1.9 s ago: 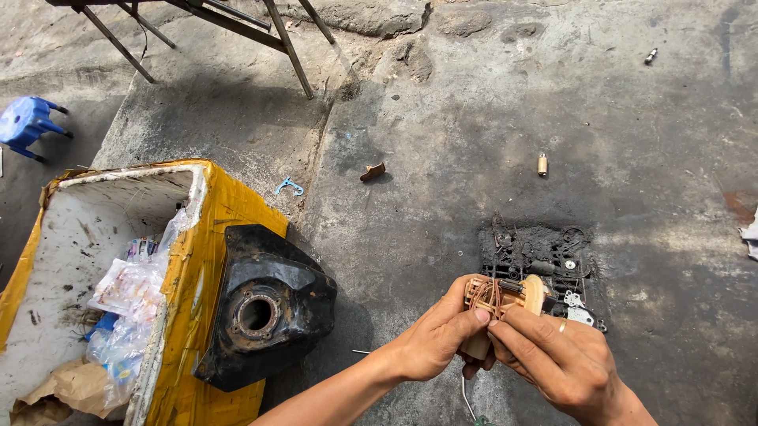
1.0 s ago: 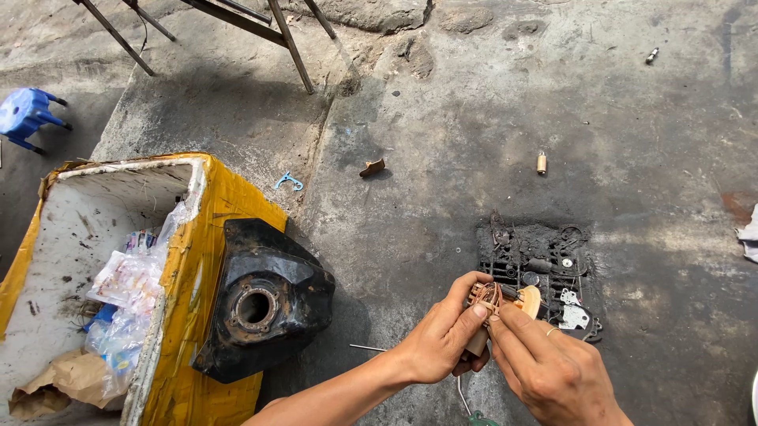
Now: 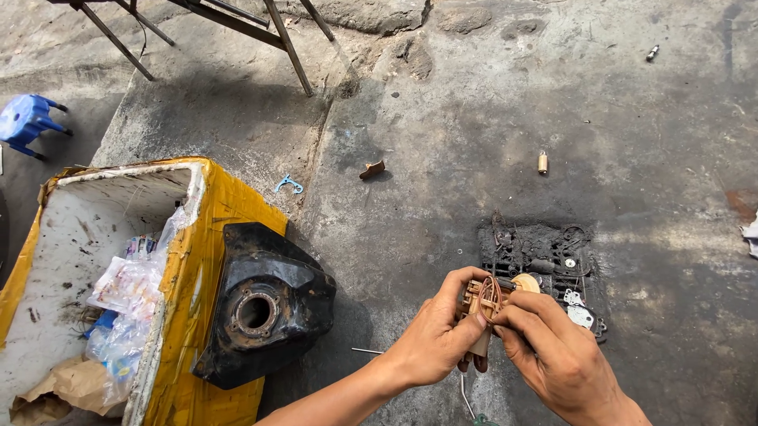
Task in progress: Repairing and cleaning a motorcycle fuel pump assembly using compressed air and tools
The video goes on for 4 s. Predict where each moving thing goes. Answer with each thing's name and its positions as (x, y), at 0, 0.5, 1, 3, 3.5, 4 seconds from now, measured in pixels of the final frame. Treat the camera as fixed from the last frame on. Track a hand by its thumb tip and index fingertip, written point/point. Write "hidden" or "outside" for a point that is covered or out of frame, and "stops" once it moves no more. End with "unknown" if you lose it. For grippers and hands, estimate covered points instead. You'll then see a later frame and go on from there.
beige fuel pump assembly: (489, 305) (490, 303) (493, 303) (473, 192) (371, 168) (387, 165)
left hand: (479, 315)/(487, 278) (478, 311)/(490, 275) (475, 315)/(491, 276) (474, 199)/(468, 187) (362, 170)/(364, 168) (372, 166)/(376, 159)

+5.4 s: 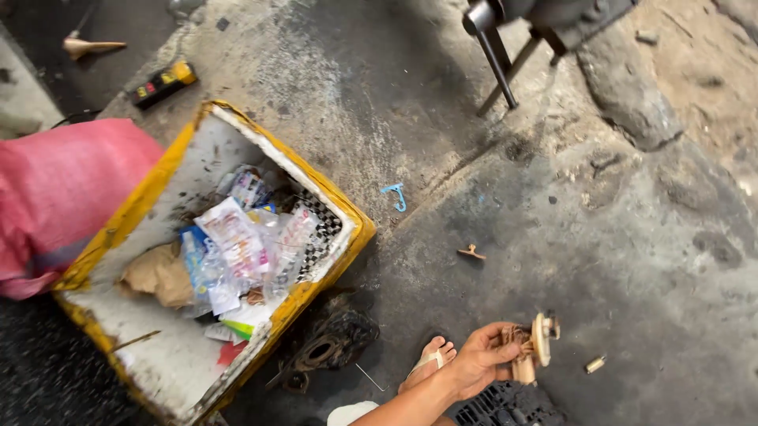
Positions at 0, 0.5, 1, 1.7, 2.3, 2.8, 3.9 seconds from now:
beige fuel pump assembly: (531, 347) (279, 231) outside outside outside outside outside
left hand: (513, 348)/(522, 330) (251, 226)/(283, 213) outside outside outside outside outside

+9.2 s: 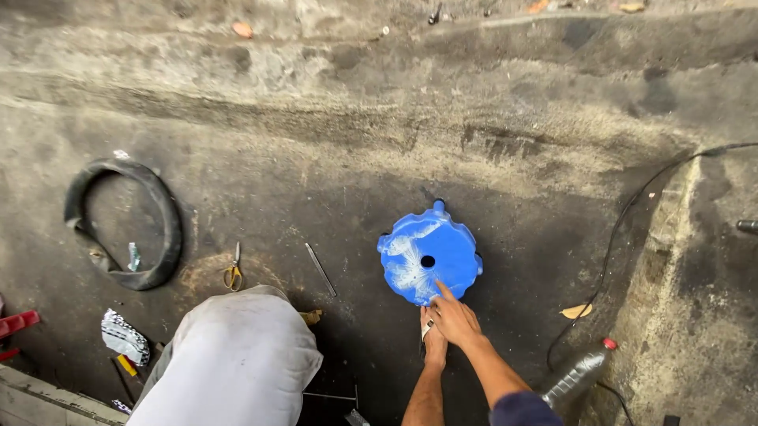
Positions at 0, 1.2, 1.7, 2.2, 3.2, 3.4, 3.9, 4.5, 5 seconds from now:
dark blue plastic stool: (429, 257) hidden hidden outside outside outside outside stops

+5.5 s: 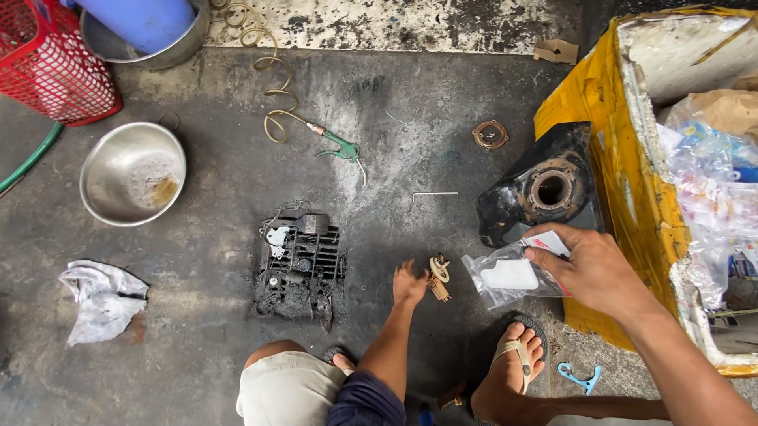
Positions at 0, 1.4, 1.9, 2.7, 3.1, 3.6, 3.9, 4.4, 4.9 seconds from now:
clear packet with white filter and red label: (515, 272) (429, 241) (412, 255) (402, 238) (332, 209) (339, 215) (337, 224) (363, 226) (418, 267)
metal hex key: (435, 193) (435, 193) (435, 193) (432, 197) (431, 199) (446, 200) (429, 196) (436, 216) (461, 245)
left hand: (426, 272)/(413, 260) (394, 254)/(395, 228) (390, 245)/(389, 222) (367, 187)/(369, 181) (321, 185)/(305, 189) (338, 234)/(331, 210) (333, 238)/(338, 220) (372, 217)/(370, 206) (428, 265)/(434, 248)
right hand: (530, 257)/(530, 245) (481, 227)/(477, 197) (439, 254)/(438, 230) (407, 216)/(391, 197) (432, 205)/(435, 204) (427, 198)/(442, 210) (419, 191)/(419, 196) (440, 221)/(435, 233) (455, 260)/(451, 225)

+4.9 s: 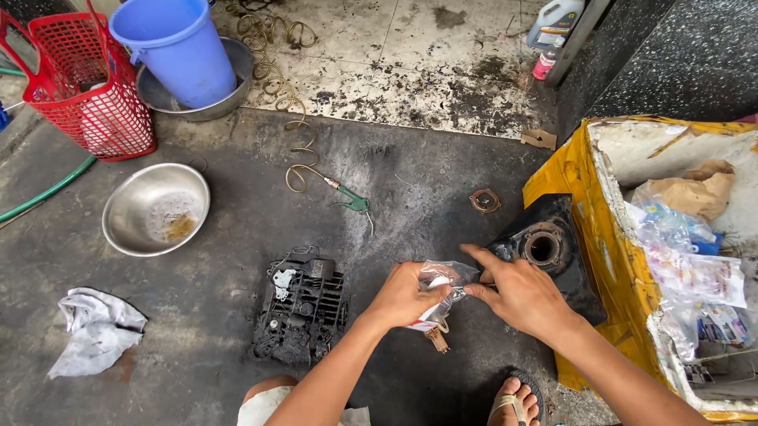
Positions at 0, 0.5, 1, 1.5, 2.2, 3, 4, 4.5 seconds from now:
clear packet with white filter and red label: (438, 293) (436, 260) (397, 236) (365, 254) (405, 262) (417, 259) (408, 271) (381, 242)
metal hex key: (469, 285) (445, 277) (420, 269) (396, 261) (414, 250) (430, 255) (435, 254) (400, 352)
left hand: (448, 292)/(452, 278) (430, 274)/(425, 264) (401, 245)/(394, 244) (375, 235)/(369, 233) (396, 225)/(398, 226) (420, 221)/(421, 221) (422, 226)/(415, 234) (374, 219)/(371, 211)
right hand: (472, 287)/(467, 260) (444, 264)/(450, 268) (415, 230)/(417, 227) (385, 266)/(381, 236) (417, 253)/(409, 244) (430, 262)/(435, 255) (419, 269)/(424, 267) (402, 323)/(403, 318)

